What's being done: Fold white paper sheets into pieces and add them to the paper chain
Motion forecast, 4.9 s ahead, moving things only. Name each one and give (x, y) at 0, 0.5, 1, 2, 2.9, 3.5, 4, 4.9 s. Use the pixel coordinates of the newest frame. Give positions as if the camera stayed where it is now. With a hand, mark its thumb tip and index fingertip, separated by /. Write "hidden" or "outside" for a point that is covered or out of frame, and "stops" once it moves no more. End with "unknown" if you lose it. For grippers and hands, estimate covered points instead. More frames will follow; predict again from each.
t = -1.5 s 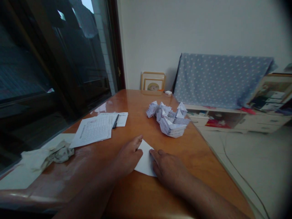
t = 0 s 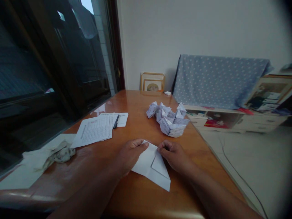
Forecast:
white folded paper sheet: (151, 164) (162, 171) (155, 163) (156, 143) (153, 152) (151, 150) stops
left hand: (150, 144)/(153, 147) (156, 161)/(164, 156) (148, 147)/(148, 141) (145, 152)/(149, 152) (147, 160)/(147, 154) (147, 161)/(147, 153) (143, 158)/(147, 154) (149, 159)/(146, 154)
right hand: (160, 149)/(160, 153) (163, 152)/(162, 153) (163, 149)/(162, 151) (163, 149)/(163, 148) (165, 166)/(158, 164) (158, 155)/(160, 160) (158, 153)/(161, 155) (158, 151)/(160, 153)

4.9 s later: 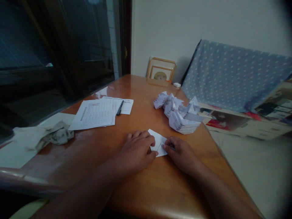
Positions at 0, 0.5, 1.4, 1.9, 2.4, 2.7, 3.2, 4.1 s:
white folded paper sheet: (157, 143) (158, 143) (158, 143) (161, 145) stops
left hand: (156, 154)/(153, 148) (156, 155)/(154, 149) (157, 154)/(162, 150) (156, 155)/(161, 151) (157, 155)/(160, 150) (156, 155)/(161, 151) (156, 155)/(161, 150) (150, 150)/(160, 149)
right hand: (165, 146)/(167, 148) (165, 147)/(167, 146) (165, 146)/(167, 146) (177, 144)/(173, 143) (163, 167)/(159, 162) (162, 170)/(160, 160) (180, 163)/(174, 156) (157, 170)/(157, 168)

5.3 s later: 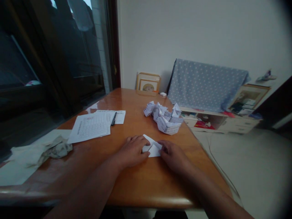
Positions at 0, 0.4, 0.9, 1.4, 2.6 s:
white folded paper sheet: (153, 147) (154, 157) (156, 158) (157, 159) (156, 156)
left hand: (148, 153)/(150, 147) (148, 149)/(151, 149) (150, 154)/(155, 150) (152, 154)/(157, 152) (153, 163)/(156, 151)
right hand: (163, 152)/(157, 143) (158, 162)/(154, 151) (173, 156)/(164, 143) (172, 164)/(165, 154) (170, 160)/(166, 161)

